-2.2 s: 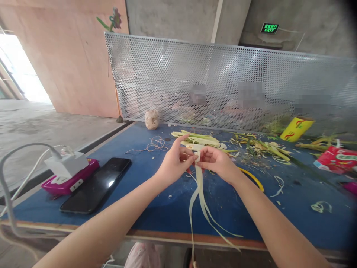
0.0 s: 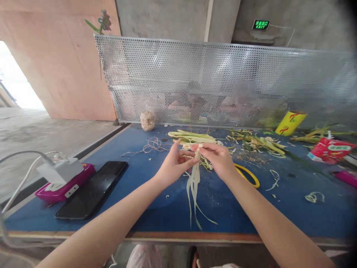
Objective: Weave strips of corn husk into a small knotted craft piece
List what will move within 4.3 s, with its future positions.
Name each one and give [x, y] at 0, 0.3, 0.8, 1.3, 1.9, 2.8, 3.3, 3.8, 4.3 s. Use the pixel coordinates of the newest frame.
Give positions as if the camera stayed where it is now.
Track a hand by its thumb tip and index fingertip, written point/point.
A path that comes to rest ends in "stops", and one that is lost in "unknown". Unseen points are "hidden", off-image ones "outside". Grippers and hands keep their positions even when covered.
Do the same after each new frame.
bunch of pale corn husk strips: [195, 177] [202, 160] [217, 171] [211, 170] hidden [143, 154] [162, 196] [185, 178] [191, 198]
left hand: [199, 161]/[183, 139] [204, 166]/[201, 149] [201, 161]/[196, 144] [208, 171]/[205, 150] [194, 171]/[187, 143] [182, 148]/[189, 136] [200, 168]/[201, 146] [197, 168]/[199, 156] [189, 186]/[192, 179]
right hand: [198, 150]/[194, 148] [213, 138]/[211, 137] [216, 135]/[215, 136] [211, 140]/[210, 140] [206, 130]/[203, 135] [207, 112]/[210, 110] [205, 133]/[207, 131] [219, 161]/[217, 160] [230, 185]/[231, 187]

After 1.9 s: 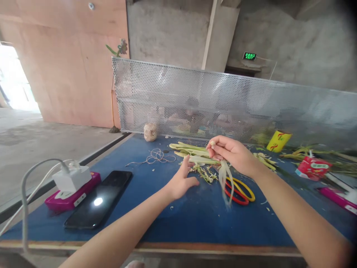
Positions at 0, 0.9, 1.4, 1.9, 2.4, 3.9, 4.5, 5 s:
bunch of pale corn husk strips: [224, 173] [177, 164] [194, 194] [199, 186] [202, 204] [194, 209] stops
red and yellow scissors: [234, 188] [234, 188] [234, 188] [234, 188] [234, 188] [235, 184] [252, 178] [187, 179]
left hand: [199, 182]/[192, 155] [192, 160]/[196, 150] [207, 179]/[205, 159] [202, 179]/[202, 168] [194, 196]/[195, 191] [140, 162]/[134, 152] [152, 147]/[148, 135] [157, 147]/[154, 136]
right hand: [212, 146]/[210, 150] [213, 132]/[215, 130] [211, 148]/[212, 147] [221, 174]/[219, 173] [231, 197]/[231, 200] [246, 188]/[240, 186] [241, 177]/[249, 182] [189, 157]/[177, 186]

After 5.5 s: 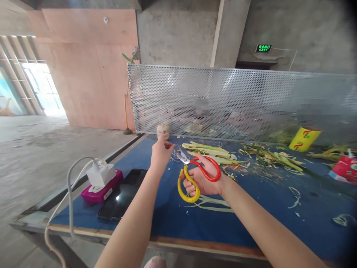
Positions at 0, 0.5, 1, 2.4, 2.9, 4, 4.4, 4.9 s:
red and yellow scissors: [194, 171] [199, 159] [205, 163] [206, 165] [204, 168] [208, 165] stops
tangled length of twine: [175, 154] [178, 155] [184, 159] [179, 156] [177, 157] [181, 156] stops
left hand: [174, 145]/[170, 135] [178, 151]/[174, 141] [185, 155]/[182, 141] [179, 148]/[175, 144] [178, 146]/[172, 139] [180, 151]/[177, 144] [182, 153]/[179, 145] [184, 155]/[182, 148]
right hand: [196, 152]/[185, 173] [207, 147]/[194, 157] [208, 148]/[196, 162] [207, 150]/[195, 165] [204, 151]/[191, 169] [206, 149]/[195, 165] [205, 149]/[195, 167] [207, 149]/[198, 166]

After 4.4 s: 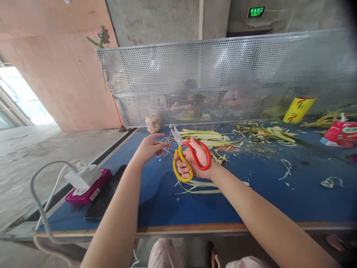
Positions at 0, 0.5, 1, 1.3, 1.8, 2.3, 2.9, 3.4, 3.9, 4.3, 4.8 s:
red and yellow scissors: [187, 153] [190, 152] [190, 153] [187, 156] [183, 161] [183, 161] [182, 161] [183, 159] [184, 157] [187, 157] [189, 159]
left hand: [168, 143]/[165, 136] [170, 145]/[168, 138] [158, 135]/[154, 130] [156, 136]/[147, 127] [151, 133]/[136, 126] [159, 135]/[146, 122] [157, 134]/[144, 124] [162, 136]/[153, 125] [168, 137]/[158, 122] [157, 125]/[165, 128] [166, 134]/[170, 138]
right hand: [191, 136]/[180, 156] [193, 135]/[183, 155] [194, 135]/[184, 156] [190, 137]/[180, 161] [179, 146]/[177, 170] [179, 146]/[176, 171] [179, 144]/[176, 171] [182, 142]/[177, 168] [184, 141]/[177, 166] [192, 138]/[179, 161] [193, 138]/[182, 162]

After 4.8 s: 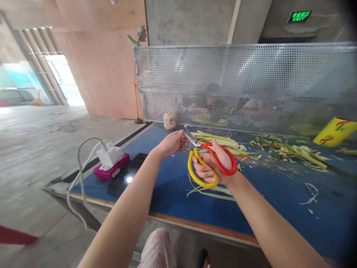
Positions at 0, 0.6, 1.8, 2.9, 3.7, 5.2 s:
red and yellow scissors: [205, 159] [205, 157] [204, 155] [203, 158] [202, 157] [226, 144]
left hand: [186, 130]/[189, 135] [188, 135]/[188, 133] [194, 139]/[190, 144] [194, 144]/[190, 149] [194, 146]/[193, 150] [191, 156]/[191, 152]
right hand: [212, 139]/[199, 160] [212, 139]/[197, 159] [214, 137]/[199, 157] [210, 139]/[194, 158] [213, 138]/[195, 159] [248, 130]/[220, 144]

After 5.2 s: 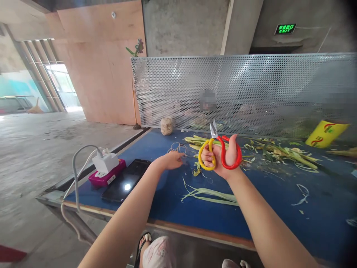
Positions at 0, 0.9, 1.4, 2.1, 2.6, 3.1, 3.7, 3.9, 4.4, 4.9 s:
tangled length of twine: [177, 148] [179, 149] [176, 150] [169, 152] [169, 153] [168, 142] [184, 131] [181, 133] [170, 146] [170, 148]
left hand: [186, 161]/[187, 156] [175, 153]/[173, 146] [163, 149]/[161, 140] [163, 147]/[159, 134] [167, 151]/[164, 147] [172, 124]/[167, 111] [180, 99]/[180, 84] [180, 106]/[178, 102] [165, 128]/[164, 124] [165, 141]/[164, 138]
right hand: [237, 134]/[212, 149] [232, 134]/[208, 147] [232, 134]/[209, 148] [230, 134]/[206, 149] [230, 133]/[209, 148] [236, 132]/[214, 144] [225, 133]/[210, 143] [224, 133]/[209, 144] [223, 134]/[208, 145] [226, 134]/[210, 146]

